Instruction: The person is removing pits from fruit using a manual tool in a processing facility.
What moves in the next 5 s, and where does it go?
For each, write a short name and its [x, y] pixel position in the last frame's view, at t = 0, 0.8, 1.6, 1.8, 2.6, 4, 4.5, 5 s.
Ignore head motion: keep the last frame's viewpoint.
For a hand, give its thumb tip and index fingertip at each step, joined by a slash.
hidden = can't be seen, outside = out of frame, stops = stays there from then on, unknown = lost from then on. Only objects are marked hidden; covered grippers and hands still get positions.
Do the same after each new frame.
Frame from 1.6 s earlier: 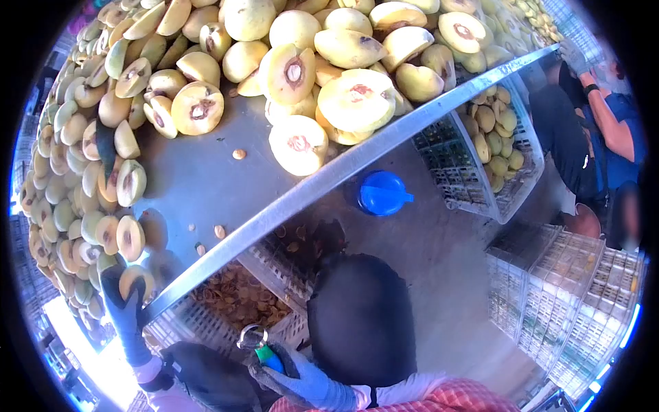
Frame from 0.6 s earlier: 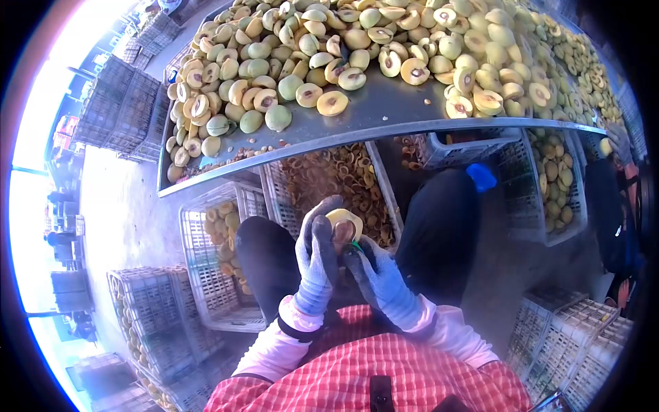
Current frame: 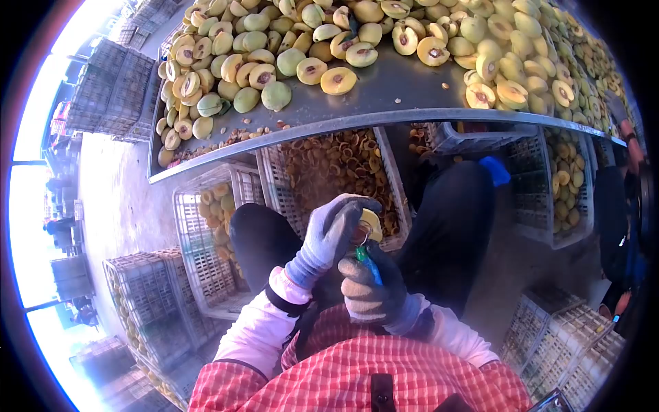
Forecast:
green and blue handled pitting tool: [364, 252] [341, 229] [348, 215] [348, 222] [354, 231] [357, 233] [359, 233] [355, 248]
green-skinned peach half: [276, 96] [279, 93] [336, 193] [336, 202] [342, 210] [339, 214] [344, 214] [349, 215]
left hand: [359, 206]/[372, 207] [287, 99]/[268, 81] [322, 180]/[334, 174] [325, 191]/[333, 181] [329, 201]/[341, 193] [326, 207]/[338, 194] [346, 205]/[341, 196] [354, 209]/[358, 203]
right hand: [370, 244]/[363, 276] [335, 231]/[330, 228] [342, 227]/[342, 210] [343, 239]/[342, 224] [348, 249]/[342, 238] [352, 241]/[356, 234] [350, 250]/[354, 232] [362, 233]/[356, 262]

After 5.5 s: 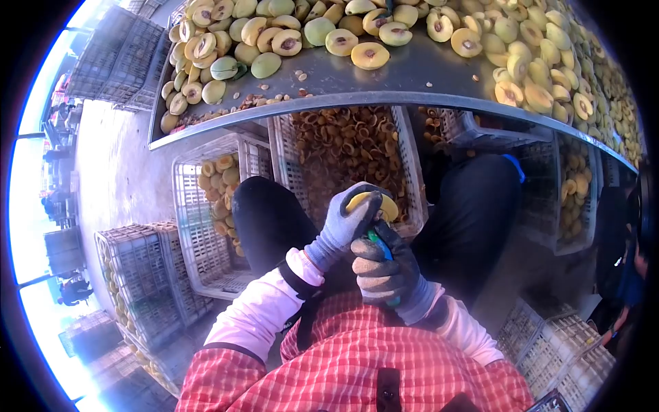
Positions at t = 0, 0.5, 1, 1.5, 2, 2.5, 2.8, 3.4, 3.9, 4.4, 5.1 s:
green and blue handled pitting tool: [375, 238] [393, 206] [358, 209] [438, 40] outside [370, 6] [436, 16] [404, 199] [384, 205] [380, 223] [379, 243]
green-skinned peach half: [375, 206] [346, 201] [314, 217] hidden hidden hidden hidden hidden hidden hidden hidden
yellow peach half: hidden hidden hidden hidden hidden hidden outside [363, 200] [362, 184] [366, 210] [374, 195]
heap of peach halves: hidden hidden outside outside outside [319, 34] [353, 45] stops
left hand: [379, 200]/[382, 195] [333, 188]/[344, 185] [307, 210]/[305, 198] [208, 105]/[186, 89] [214, 6]/[207, 4] [289, 21]/[285, 13] [282, 2]/outside [371, 198]/[376, 168] [343, 168]/[357, 166] [357, 211]/[356, 190] [373, 186]/[375, 178]
right hand: [379, 221]/[382, 252] [394, 213]/[375, 230] [346, 212]/[357, 205] [431, 49]/[436, 34] outside [366, 17]/[367, 1] [421, 28]/[424, 13] [383, 215]/[394, 179] [377, 218]/[380, 208] [372, 232]/[387, 226] [383, 226]/[368, 251]

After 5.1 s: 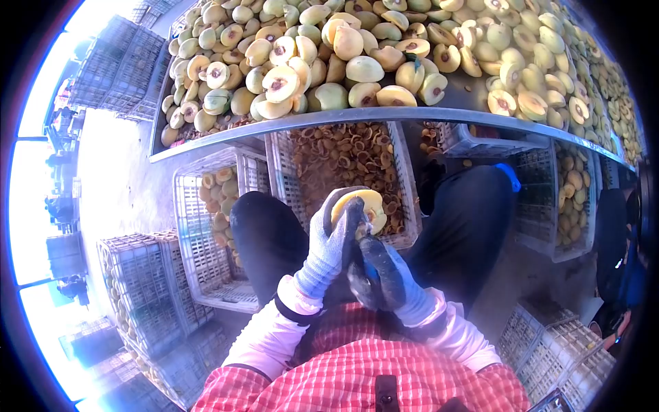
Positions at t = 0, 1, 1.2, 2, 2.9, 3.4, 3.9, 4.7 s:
green and blue handled pitting tool: [367, 257] [367, 202] [379, 199] [371, 230] [378, 217] [387, 216] [380, 246] hidden
yellow peach half: [280, 82] [307, 86] [349, 166] [364, 210] [347, 217] [353, 212] [346, 206] [361, 214]
left hand: [360, 202]/[363, 195] [311, 88]/[294, 71] [351, 161]/[343, 135] [355, 199]/[358, 189] [351, 212]/[352, 199] [359, 210]/[357, 195] [360, 214]/[334, 182] [353, 209]/[355, 196]
right hand: [370, 242]/[355, 265] [368, 205]/[359, 207] [368, 208]/[371, 205] [364, 241]/[363, 234] [364, 230]/[377, 214] [375, 226]/[384, 209] [360, 257]/[372, 241] [381, 247]/[374, 239]

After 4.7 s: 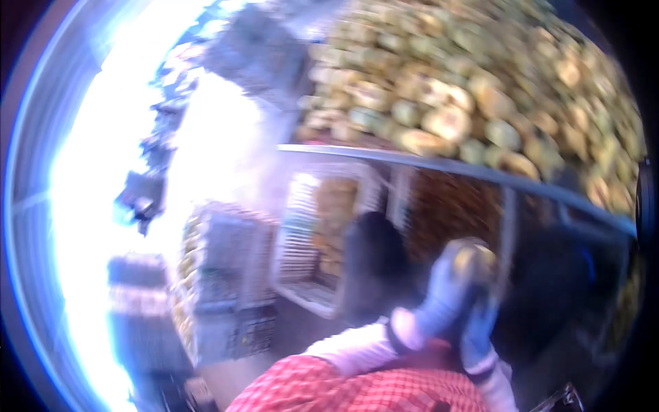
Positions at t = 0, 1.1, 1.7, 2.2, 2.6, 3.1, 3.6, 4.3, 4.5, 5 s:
green and blue handled pitting tool: hidden hidden hidden hidden [447, 305] hidden hidden [478, 260] [462, 269] [476, 271]
yellow peach half: [478, 261] [464, 260] [462, 267] [456, 278] [453, 273] hidden hidden hidden hidden hidden
yellow peach half: [448, 122] [448, 122] [448, 122] [448, 122] [448, 122] [452, 122] [469, 142] [441, 246] [448, 247] [469, 256]
left hand: [473, 255]/[476, 245] [474, 258]/[475, 249] [476, 269]/[475, 260] [461, 287]/[458, 270] [427, 252]/[440, 254] [452, 143]/[423, 110] [465, 169]/[452, 114] [436, 234]/[446, 226] [447, 239]/[451, 224] [474, 246]/[479, 235]
right hand: [473, 296]/[469, 287] [479, 290]/[467, 291] [482, 296]/[463, 311] [458, 300]/[454, 324] [459, 293]/[447, 315] [458, 275]/[438, 287] [485, 264]/[465, 268] [469, 266]/[468, 259] [455, 276]/[456, 271] [472, 277]/[456, 282]

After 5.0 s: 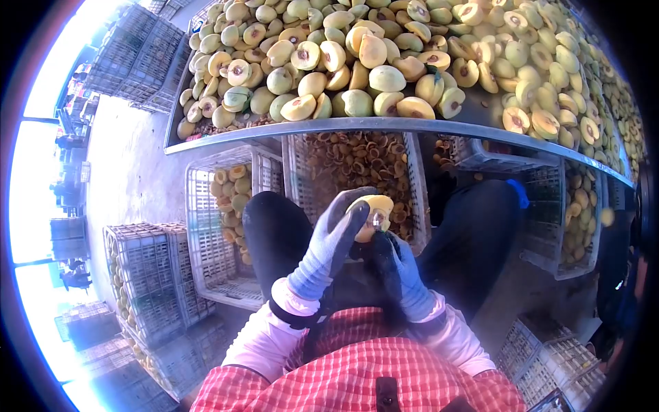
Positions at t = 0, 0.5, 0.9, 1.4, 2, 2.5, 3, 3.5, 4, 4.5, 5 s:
green and blue handled pitting tool: [380, 231] [385, 248] [365, 238] [379, 214] [410, 190] [377, 230] [385, 236] [392, 262] [384, 245] [383, 243] [391, 256]
yellow peach half: [299, 107] [299, 107] [299, 107] [300, 110] [380, 182] [358, 210] [371, 214] [377, 217] [374, 222] [379, 224] [388, 225]
left hand: [366, 207]/[372, 192] [344, 210]/[368, 210] [247, 169]/[232, 166] [304, 114]/[295, 97] [383, 232]/[387, 190] [353, 200]/[355, 187] [369, 210]/[367, 192] [390, 222]/[388, 192] [384, 222]/[381, 201] [379, 213]/[380, 205] [375, 209]/[394, 209]
right hand: [377, 238]/[362, 248] [394, 235]/[386, 267] [373, 228]/[358, 255] [386, 211]/[367, 230] [394, 199]/[385, 189] [370, 237]/[373, 232] [377, 247]/[375, 235] [395, 237]/[387, 267] [390, 245]/[375, 273] [385, 246]/[374, 263] [397, 242]/[389, 272]

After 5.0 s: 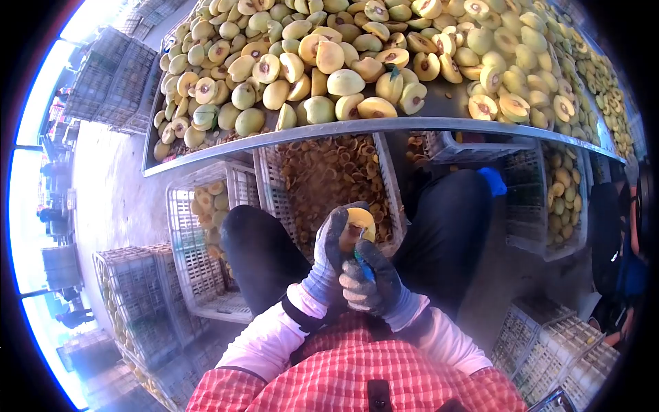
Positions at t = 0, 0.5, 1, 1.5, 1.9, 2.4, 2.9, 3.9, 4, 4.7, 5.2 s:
green and blue handled pitting tool: [361, 257] [349, 260] [351, 251] [371, 195] [371, 202] [341, 236] [356, 242] [358, 246] [363, 245] [364, 258] [367, 259]
yellow peach half: [356, 227] [299, 226] hidden hidden hidden hidden hidden hidden hidden hidden hidden
pale green peach half: [286, 118] [286, 118] [286, 118] [347, 193] [340, 212] [327, 216] [339, 217] [350, 219] [355, 217] [364, 226] [371, 224]
left hand: [339, 213]/[360, 211] [282, 218]/[302, 219] [268, 151]/[259, 140] [331, 218]/[343, 180] [300, 207]/[322, 189] [310, 212]/[323, 200] [339, 209]/[343, 201] [357, 219]/[354, 200] [361, 215]/[358, 202] [364, 217]/[361, 218] [355, 209]/[368, 211]
right hand: [367, 243]/[360, 273] [352, 253]/[346, 282] [358, 242]/[341, 267] [376, 197]/[352, 200] [349, 212]/[346, 201] [335, 245]/[341, 236] [347, 251]/[347, 241] [363, 240]/[351, 273] [367, 237]/[355, 270] [371, 246]/[358, 278] [377, 245]/[367, 280]

